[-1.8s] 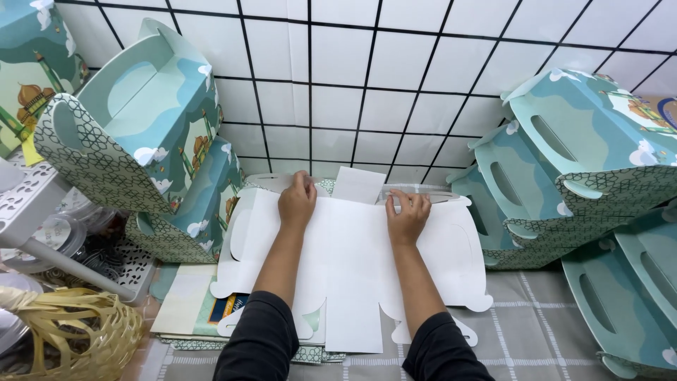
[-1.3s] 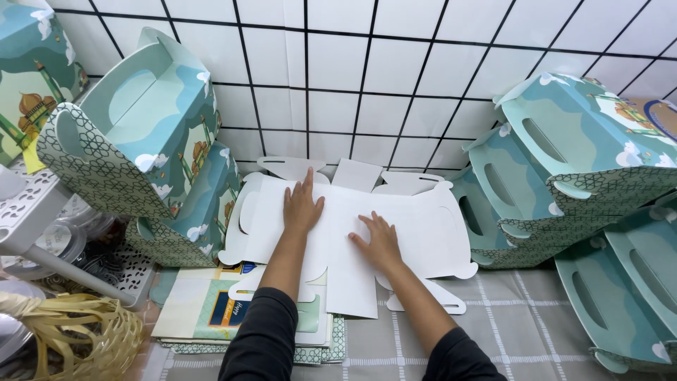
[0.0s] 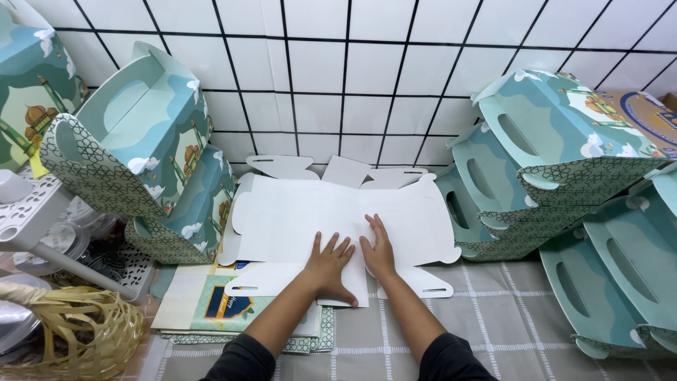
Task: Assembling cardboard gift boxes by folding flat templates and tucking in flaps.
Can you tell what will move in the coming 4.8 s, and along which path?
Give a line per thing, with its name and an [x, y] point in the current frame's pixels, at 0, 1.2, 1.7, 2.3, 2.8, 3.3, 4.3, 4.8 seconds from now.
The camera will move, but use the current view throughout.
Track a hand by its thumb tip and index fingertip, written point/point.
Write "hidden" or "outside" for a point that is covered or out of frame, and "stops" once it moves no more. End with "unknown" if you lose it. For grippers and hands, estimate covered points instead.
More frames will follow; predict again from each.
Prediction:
left hand: [362, 302]/[354, 248] [340, 235]/[343, 226] [340, 233]/[338, 221] [339, 229]/[338, 221] [354, 241]/[345, 220] [360, 279]/[352, 229] stops
right hand: [363, 237]/[366, 216] [394, 301]/[395, 271] [396, 265]/[399, 264] [383, 237]/[389, 234] [402, 250]/[398, 259] [427, 234]/[446, 222] [421, 232]/[448, 208] [411, 235]/[420, 214]

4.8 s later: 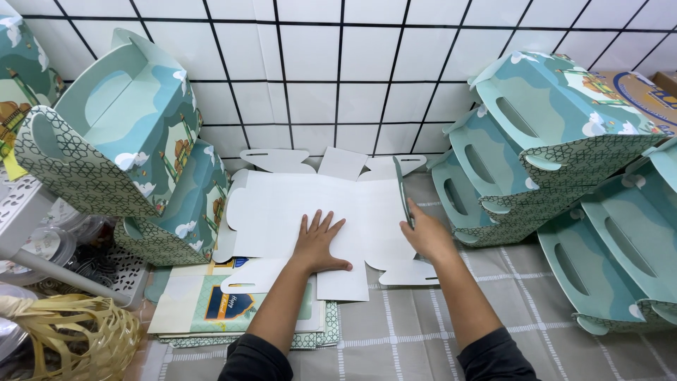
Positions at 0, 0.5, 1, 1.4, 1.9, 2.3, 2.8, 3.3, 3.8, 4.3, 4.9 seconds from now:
white flat box template: [340, 217] [339, 216] [341, 217] [336, 218] [325, 219] [337, 220] [338, 220] [336, 218] [336, 218] [336, 218] [344, 195]
teal Eid Mubarak gift box: [116, 128] [116, 128] [116, 128] [116, 128] [116, 128] [116, 128] [116, 128] [116, 128] [116, 128] [116, 128] [316, 224]
right hand: [405, 224]/[413, 203] [381, 231]/[382, 213] [423, 222]/[434, 218] [379, 213]/[380, 211] [340, 220]/[343, 217] [401, 192]/[425, 165] [366, 227]/[375, 209] [358, 227]/[369, 212] [359, 226]/[369, 212] [360, 227]/[370, 212] [402, 208]/[376, 207]

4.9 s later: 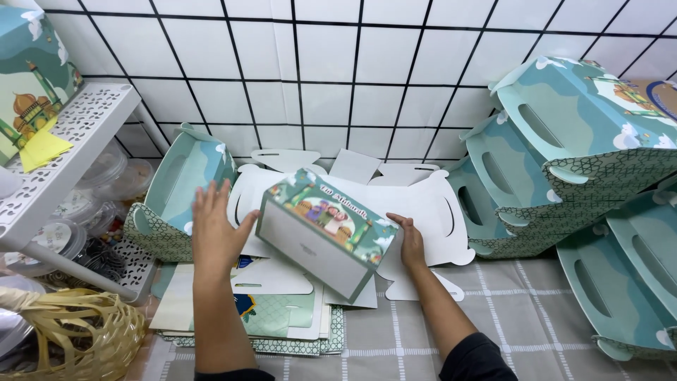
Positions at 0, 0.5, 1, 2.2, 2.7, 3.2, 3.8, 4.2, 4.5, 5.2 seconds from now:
white flat box template: [358, 201] [358, 201] [358, 201] [335, 239] [359, 245] [398, 243] [385, 237] stops
teal Eid Mubarak gift box: [326, 231] [317, 244] [329, 242] [382, 218] [405, 198] [323, 155] [311, 192] [314, 193] [324, 185] [331, 183]
teal Eid Mubarak gift box: [180, 196] [180, 196] [180, 196] [180, 196] [180, 196] [180, 196] [180, 196] [180, 196] [192, 193] [211, 196]
left hand: [257, 212]/[226, 184] [192, 213]/[113, 197] [182, 206]/[136, 191] [259, 226]/[249, 222] [304, 217]/[304, 178] [374, 267]/[380, 247] [278, 257]/[287, 241] [160, 215]/[101, 208] [201, 223]/[168, 209] [271, 236]/[259, 221]
right hand: [414, 217]/[386, 215] [397, 225]/[381, 241] [394, 224]/[384, 222] [451, 208]/[432, 211] [456, 203]/[431, 193] [404, 178]/[376, 172] [385, 193]/[362, 186] [387, 198]/[364, 190] [395, 201]/[376, 193] [402, 205]/[383, 197]

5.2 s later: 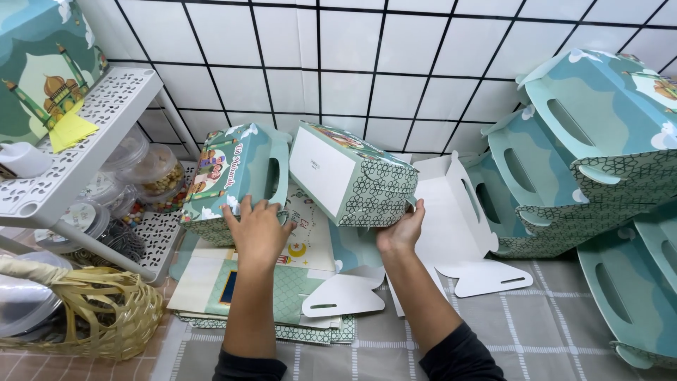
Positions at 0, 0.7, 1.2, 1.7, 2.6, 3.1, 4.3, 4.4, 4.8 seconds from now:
white flat box template: [415, 235] [415, 235] [415, 235] [415, 235] [402, 231] [400, 232] [389, 235] stops
teal Eid Mubarak gift box: [352, 175] [334, 180] [310, 179] [246, 130] [185, 144] stops
teal Eid Mubarak gift box: [235, 182] [227, 202] stops
left hand: [289, 225]/[278, 209] [283, 184]/[248, 159] [318, 241]/[306, 169] [272, 205]/[236, 160] [267, 196]/[213, 154] [413, 292]/[426, 247] [356, 204]/[349, 193] [358, 192]/[354, 179] [362, 181]/[359, 174]
right hand: [423, 201]/[403, 191] [403, 192]/[382, 183] [359, 203]/[350, 196] [412, 199]/[399, 183] [387, 241]/[395, 217] [371, 241]/[388, 215] [378, 209]/[390, 197] [391, 204]/[402, 192] [397, 200]/[408, 189]

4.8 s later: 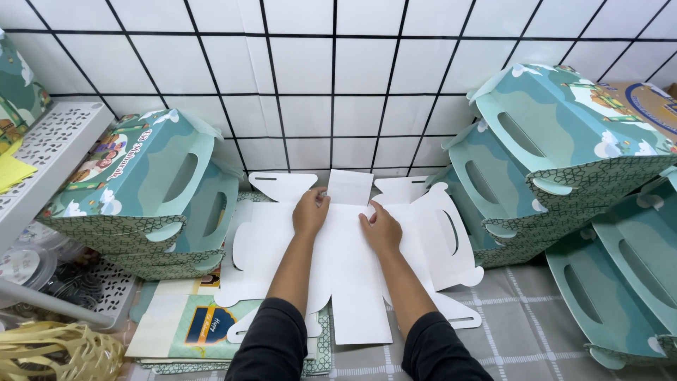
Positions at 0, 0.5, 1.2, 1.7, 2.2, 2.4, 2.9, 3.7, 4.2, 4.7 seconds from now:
left hand: [326, 199]/[324, 192] [320, 204]/[320, 195] [274, 193]/[245, 180] [273, 182]/[259, 182] [301, 187]/[292, 184] [309, 191]/[299, 190] [311, 197]/[300, 189] [317, 189]/[312, 175] [325, 186]/[323, 186] [328, 195]/[325, 196]
right hand: [363, 216]/[373, 204] [359, 215]/[367, 199] [365, 221]/[361, 213] [364, 219]/[361, 212] [363, 219]/[361, 211] [363, 219]/[361, 210] [363, 216]/[361, 210] [347, 191]/[363, 177] [345, 198]/[355, 175] [370, 186]/[388, 171]

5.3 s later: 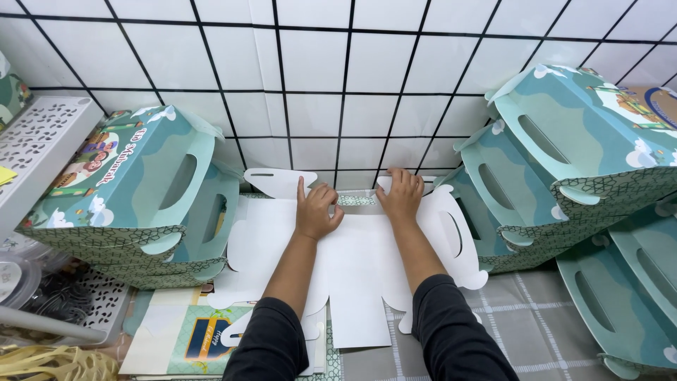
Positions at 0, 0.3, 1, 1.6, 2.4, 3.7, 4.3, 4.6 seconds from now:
left hand: [339, 204]/[335, 205] [339, 203]/[335, 204] [328, 189]/[328, 185] [321, 192]/[315, 180] [335, 222]/[322, 195] [336, 244]/[326, 224] [337, 244]/[326, 223] unknown
right hand: [381, 187]/[389, 171] [384, 192]/[396, 175] [398, 208]/[399, 204] [384, 200]/[397, 178] [333, 259]/[348, 233] [436, 225]/[446, 204] [442, 236]/[453, 218] [435, 240]/[434, 217]

